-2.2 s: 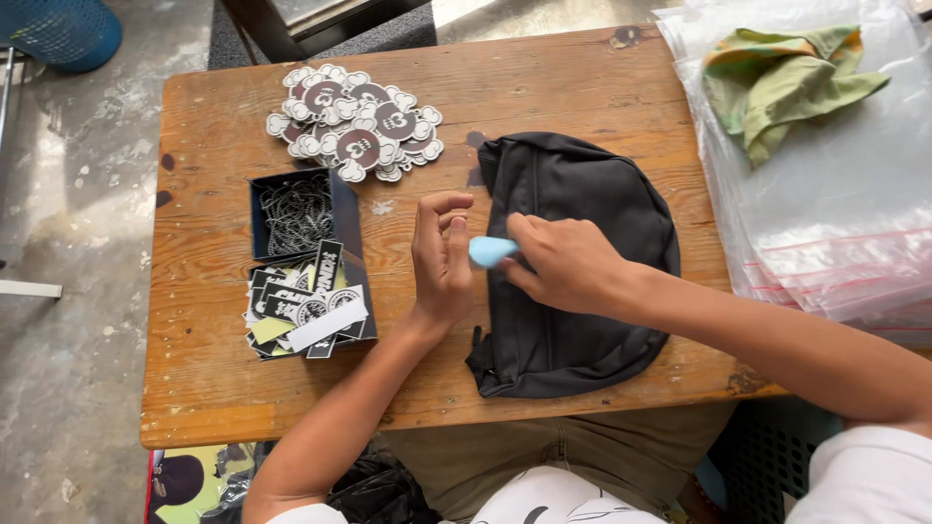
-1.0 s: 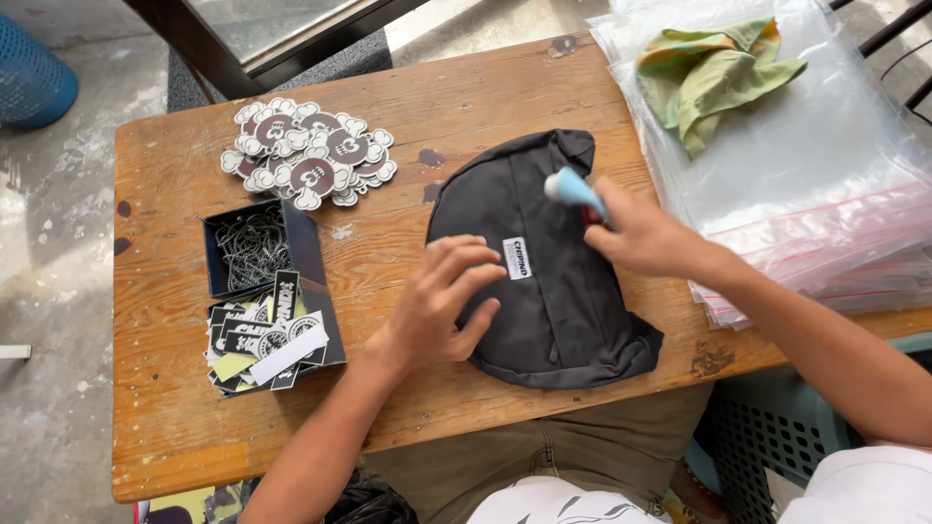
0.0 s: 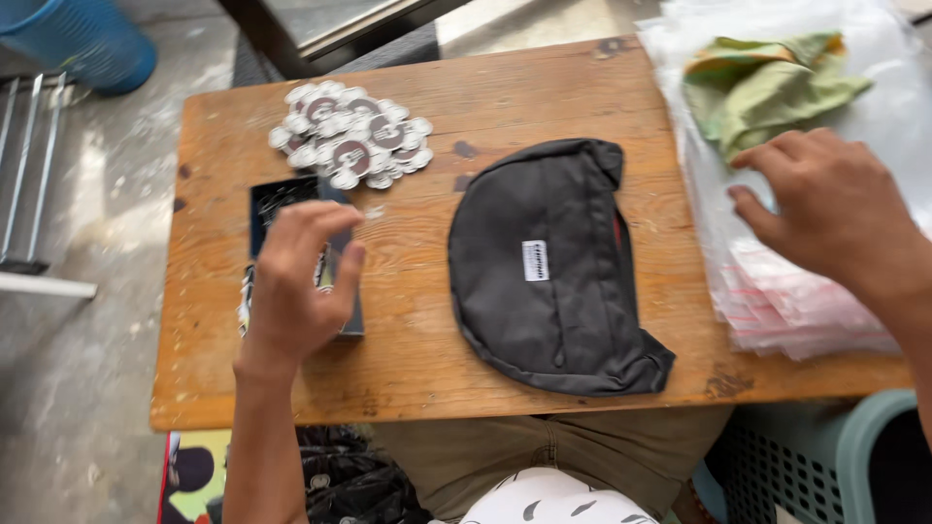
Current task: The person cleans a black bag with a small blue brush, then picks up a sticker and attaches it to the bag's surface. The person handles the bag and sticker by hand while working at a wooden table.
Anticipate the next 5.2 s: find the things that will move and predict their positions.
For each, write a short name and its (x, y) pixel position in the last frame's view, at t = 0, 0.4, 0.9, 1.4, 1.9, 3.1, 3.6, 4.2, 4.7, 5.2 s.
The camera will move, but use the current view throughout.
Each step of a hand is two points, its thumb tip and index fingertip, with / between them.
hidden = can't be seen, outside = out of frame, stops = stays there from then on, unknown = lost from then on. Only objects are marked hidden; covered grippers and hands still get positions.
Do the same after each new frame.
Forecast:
skull and crossbones sticker tag: (351, 156) (351, 156) (351, 156) (351, 156) (351, 156) (581, 248) (602, 244) (592, 304) stops
small metal ball chain: hidden hidden hidden hidden (332, 103) hidden (657, 241) (624, 284) (630, 314) (633, 323)
left hand: (356, 242)/(358, 218) (228, 197)/(236, 170) (182, 178)/(225, 150) (167, 190)/(198, 159) (197, 192)/(255, 178) (553, 253)/(549, 273) (597, 245)/(581, 241) (594, 274)/(606, 255) stops
right hand: (734, 195)/(743, 163) (396, 240)/(393, 221) (295, 194)/(283, 180) (253, 188)/(250, 185) (291, 6)/(300, 46) (602, 252)/(597, 265) (668, 262)/(674, 246) (633, 281)/(626, 269) (631, 276)/(619, 287) (631, 273)/(619, 286)

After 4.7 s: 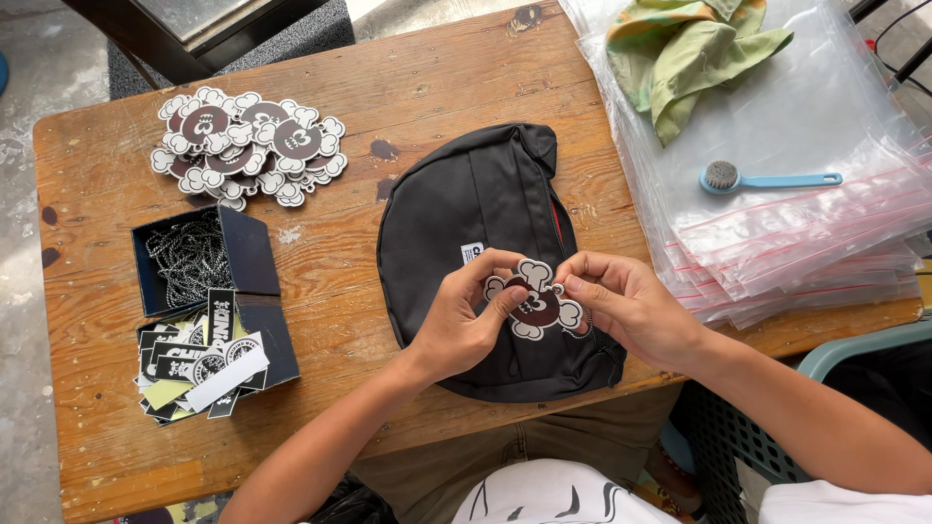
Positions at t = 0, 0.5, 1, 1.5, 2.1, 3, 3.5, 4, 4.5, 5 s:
skull and crossbones sticker tag: (536, 303) (535, 302) (533, 301) (535, 305) (530, 302) (535, 328) (553, 336) (563, 327) stops
small metal ball chain: (571, 317) (575, 325) (573, 322) (577, 323) (559, 293) (573, 320) (581, 334) (595, 320) (595, 318) (609, 311)
left hand: (527, 286)/(538, 264) (527, 288)/(539, 265) (525, 285)/(537, 263) (527, 289)/(541, 266) (524, 288)/(536, 266) (528, 301)/(550, 287) (537, 326)/(575, 290) (577, 301)/(603, 292) (594, 326)/(597, 308) (591, 321)/(586, 324)
right hand: (567, 278)/(557, 288) (567, 274)/(557, 287) (562, 285)/(555, 288) (562, 284)/(553, 292) (571, 289)/(554, 282) (593, 316)/(594, 315) (600, 328)/(597, 326) (607, 317)/(599, 318) (606, 311)/(606, 307) (631, 302)/(627, 289)

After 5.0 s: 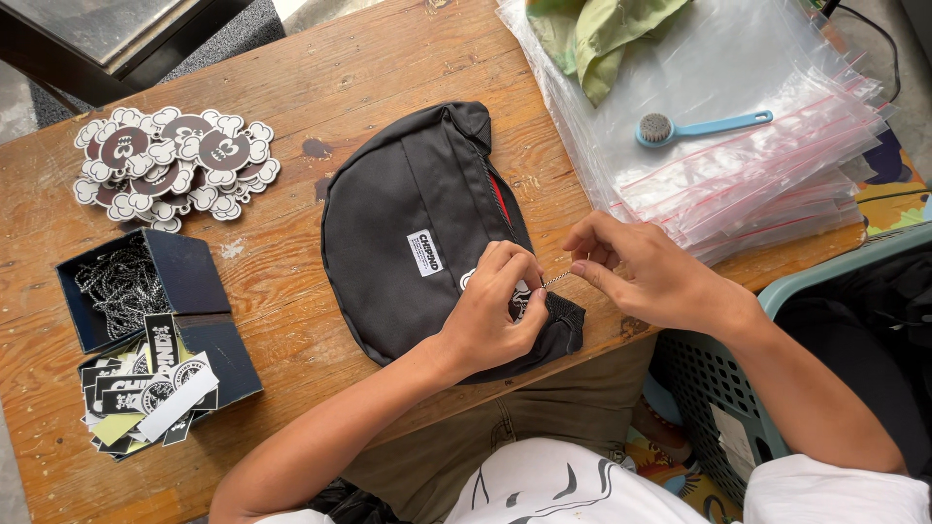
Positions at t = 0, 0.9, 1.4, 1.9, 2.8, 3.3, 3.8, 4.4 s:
small metal ball chain: (555, 278) (545, 293) (554, 300) (556, 303) (557, 303) (555, 298) (552, 293) (562, 302)
left hand: (539, 290)/(533, 294) (548, 289)/(548, 291) (548, 292)/(555, 295) (542, 301)/(547, 307) (545, 303)/(545, 306) (546, 301)/(557, 301) (551, 301)/(548, 301) (550, 300)/(542, 304)
right hand: (576, 266)/(571, 254) (558, 337)/(569, 312) (571, 305)/(568, 310) (575, 292)/(571, 298) (573, 292)/(572, 297) (564, 290)/(561, 294) (562, 288)/(591, 274) (560, 325)/(582, 316)

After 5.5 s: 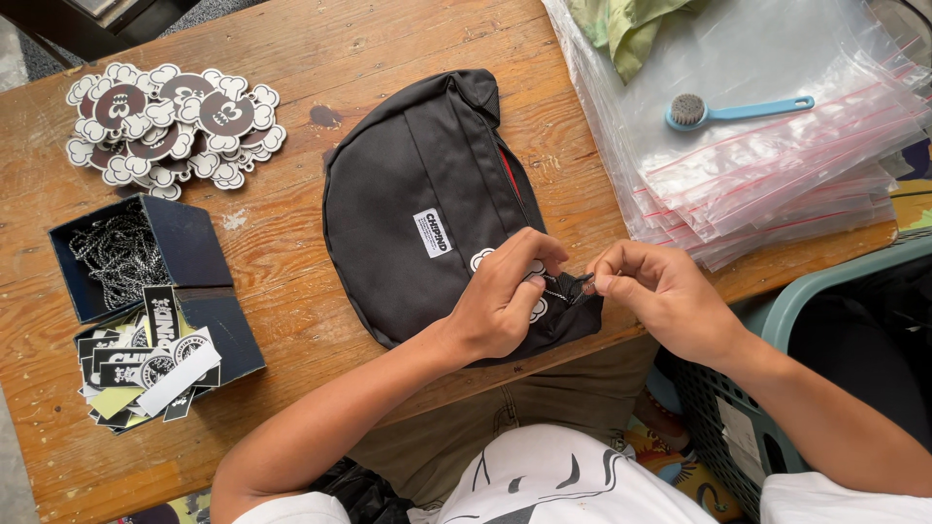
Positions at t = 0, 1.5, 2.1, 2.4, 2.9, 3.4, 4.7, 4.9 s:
left hand: (537, 274)/(566, 259) (545, 286)/(547, 280) (562, 272)/(566, 267) (560, 273)/(556, 256) (560, 276)/(558, 255) (558, 282)/(558, 257) (557, 268)/(562, 278) (553, 267)/(556, 280)
right hand: (601, 281)/(600, 293) (584, 270)/(577, 257) (576, 272)/(574, 257) (570, 274)/(562, 265) (574, 277)/(563, 275) (569, 276)/(567, 281) (577, 275)/(580, 280) (579, 276)/(580, 281)

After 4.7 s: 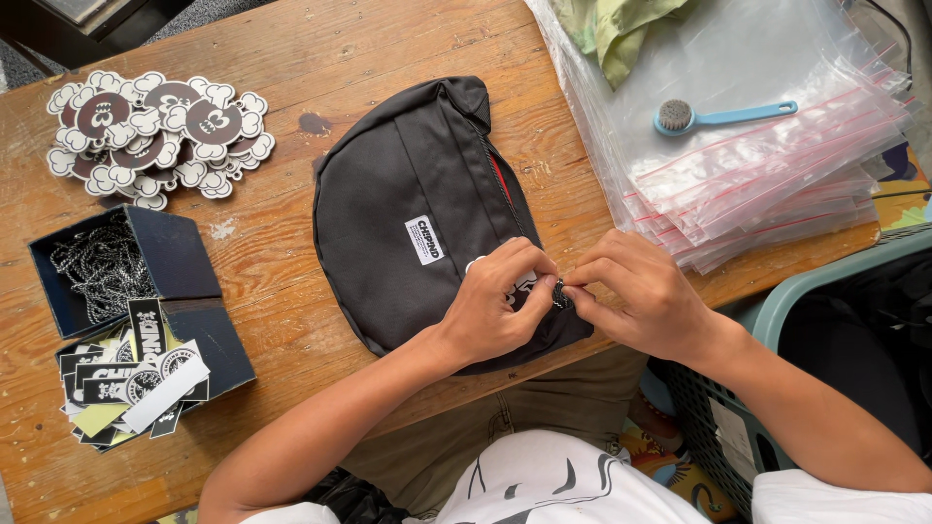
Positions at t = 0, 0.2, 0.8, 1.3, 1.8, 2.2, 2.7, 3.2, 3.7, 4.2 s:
left hand: (550, 274)/(556, 285) (547, 274)/(550, 287) (547, 277)/(544, 292) (555, 287)/(554, 294) (559, 292)/(549, 304) (553, 283)/(545, 298) (552, 278)/(541, 295) (551, 281)/(548, 291) (555, 287)/(547, 298) (550, 287)/(553, 292)
right hand: (570, 281)/(573, 286) (572, 282)/(573, 287) (565, 289)/(572, 301) (570, 290)/(569, 305) (565, 293)/(568, 313) (561, 286)/(557, 292) (571, 285)/(562, 294) (571, 279)/(571, 290) (567, 282)/(576, 296) (568, 277)/(563, 282)

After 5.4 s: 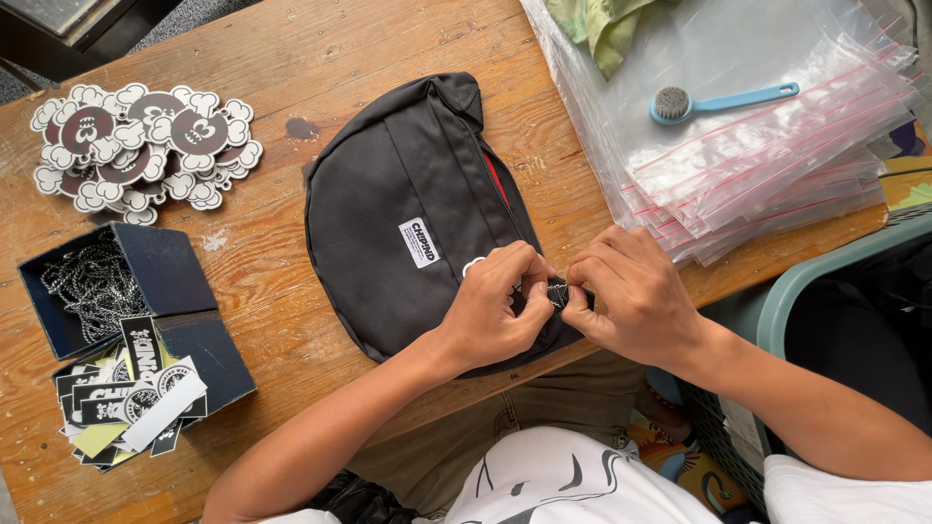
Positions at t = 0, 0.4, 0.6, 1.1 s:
skull and crossbones sticker tag: (514, 295) (514, 298) (511, 308) (497, 324)
small metal ball chain: (558, 294) (557, 295) (557, 300) (546, 322)
left hand: (541, 285)/(536, 296) (543, 292)/(542, 298) (558, 307)/(555, 298) (557, 430)/(556, 372)
right hand: (576, 280)/(576, 290) (573, 278)/(574, 287) (573, 277)/(573, 284) (494, 184)/(510, 159)

